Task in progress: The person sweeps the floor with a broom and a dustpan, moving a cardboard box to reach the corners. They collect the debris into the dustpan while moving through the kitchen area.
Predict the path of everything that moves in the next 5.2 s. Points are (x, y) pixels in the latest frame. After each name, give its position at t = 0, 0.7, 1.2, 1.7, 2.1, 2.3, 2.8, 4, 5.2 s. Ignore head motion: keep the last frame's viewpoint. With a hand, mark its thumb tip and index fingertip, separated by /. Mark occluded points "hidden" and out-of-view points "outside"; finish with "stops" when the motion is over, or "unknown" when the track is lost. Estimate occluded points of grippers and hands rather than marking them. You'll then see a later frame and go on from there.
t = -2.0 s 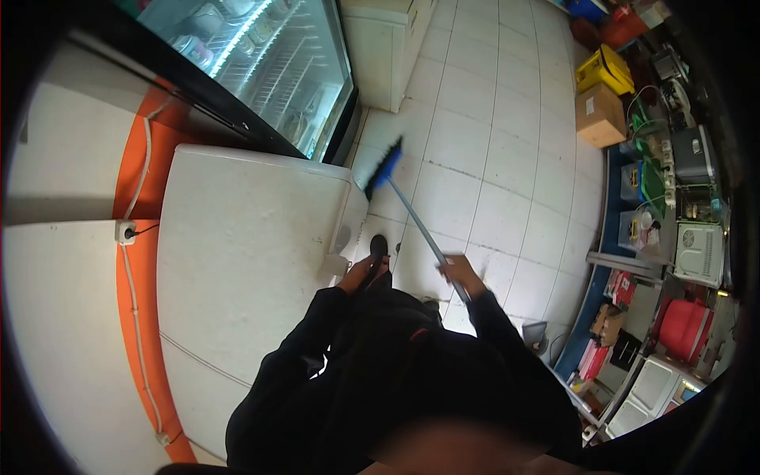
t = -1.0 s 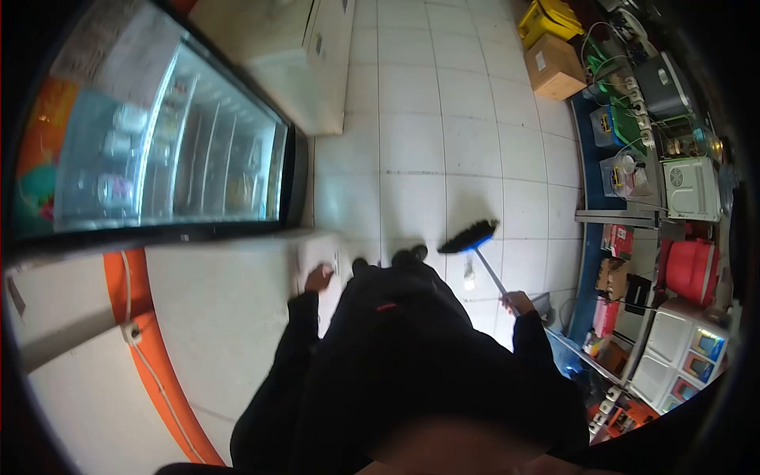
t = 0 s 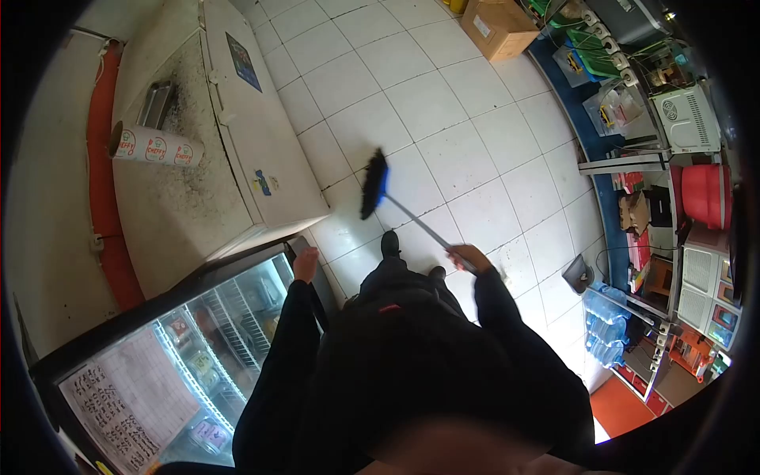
blue broom with black bristles: (384, 194) (507, 155) (462, 99) (531, 189) (535, 111) (502, 56) (534, 83) (594, 77) (648, 227)
left hand: (318, 255)/(317, 253) (371, 217)/(366, 216) (406, 190)/(401, 187) (364, 153)/(362, 151) (389, 61)/(386, 60) (430, 71)/(427, 70) (457, 93)/(452, 91) (539, 63)/(535, 60) (602, 137)/(599, 135)
right hand: (454, 249)/(449, 253) (534, 244)/(532, 246) (485, 148)/(478, 149) (538, 248)/(533, 248) (538, 183)/(535, 186) (512, 128)/(511, 130) (544, 137)/(540, 135) (589, 116)/(588, 120) (635, 239)/(630, 241)

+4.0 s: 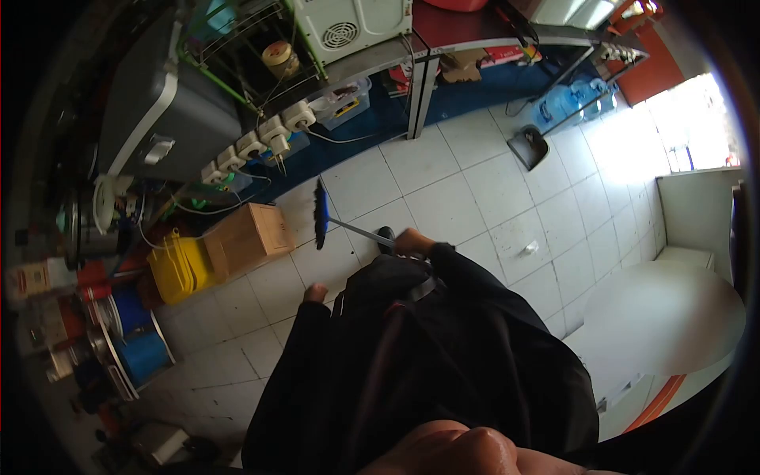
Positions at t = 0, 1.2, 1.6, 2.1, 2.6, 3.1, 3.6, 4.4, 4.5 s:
blue broom with black bristles: (328, 218) (547, 164) (504, 105) (556, 147) (600, 175) (664, 147) (672, 140) (672, 164) (673, 163)
left hand: (325, 288)/(322, 291) (413, 200)/(408, 199) (442, 143)/(438, 142) (500, 103)/(498, 103) (562, 140)/(558, 139) (650, 159)/(641, 171) (659, 143)/(657, 149) (666, 167)/(662, 171) (666, 167)/(663, 171)
right hand: (401, 255)/(404, 254) (568, 240)/(566, 240) (518, 155)/(517, 157) (558, 202)/(560, 204) (587, 217)/(587, 219) (650, 163)/(647, 174) (629, 161)/(633, 172) (619, 161)/(602, 156) (616, 164)/(603, 153)

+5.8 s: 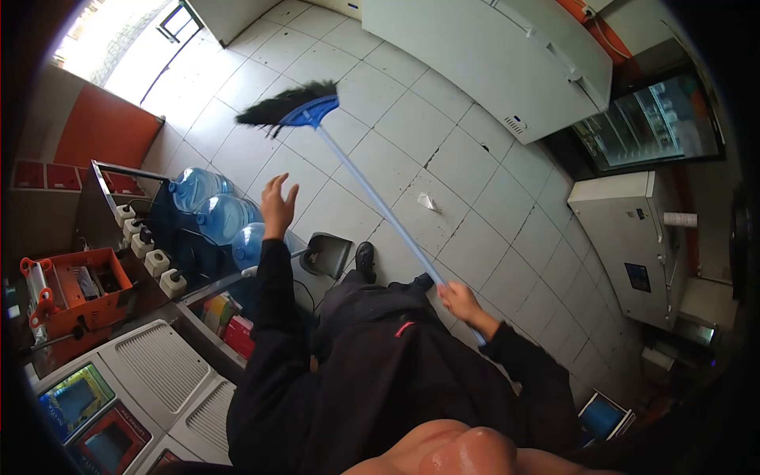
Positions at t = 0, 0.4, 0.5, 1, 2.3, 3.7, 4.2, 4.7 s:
blue broom with black bristles: (316, 123) (381, 128) (390, 138) (422, 194) (403, 217) (447, 202) (382, 178) (448, 239)
gray long-handled dustpan: (325, 254) (325, 254) (325, 254) (323, 249) (311, 248) (347, 247) (342, 231) (362, 233)
left hand: (294, 187)/(286, 177) (262, 273)/(244, 261) (266, 276)/(243, 262) (257, 256)/(250, 255) (261, 232)/(269, 244) (279, 229)/(288, 239) (272, 240)/(280, 249) (296, 219)/(304, 227)
right hand: (440, 286)/(443, 298) (399, 175)/(400, 178) (411, 184)/(411, 189) (454, 266)/(456, 268) (455, 299)/(454, 293) (476, 316)/(481, 299) (417, 236)/(420, 239) (474, 318)/(474, 320)

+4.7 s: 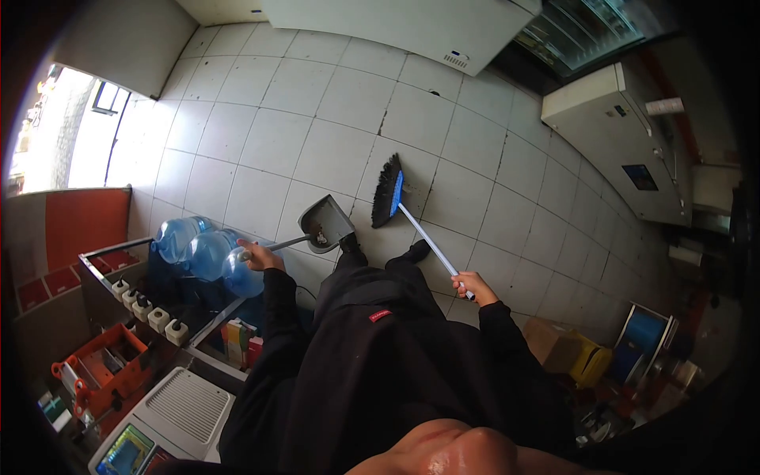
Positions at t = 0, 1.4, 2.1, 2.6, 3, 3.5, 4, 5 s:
blue broom with black bristles: (399, 204) (373, 196) (457, 212) (391, 168) (327, 173) (256, 209) (309, 234) (319, 193)
gray long-handled dustpan: (324, 224) (361, 195) (319, 210) (272, 236) (271, 249) (324, 287) (324, 319) (318, 279)
crumpled white piece of litter: hidden hidden (326, 204) (279, 234) (277, 244) (326, 283) (329, 311) (319, 270)
left hand: (240, 241)/(254, 245) (361, 195)/(351, 201) (266, 209)/(272, 218) (222, 251)/(233, 256) (231, 298)/(245, 299) (299, 371)/(309, 362) (302, 384)/(313, 374) (283, 347)/(295, 336)
right hand: (453, 277)/(454, 279) (441, 285)/(441, 280) (475, 281)/(476, 283) (414, 235)/(416, 231) (426, 200)/(422, 194) (335, 216)/(339, 216) (398, 235)/(402, 233) (389, 221)/(394, 221)

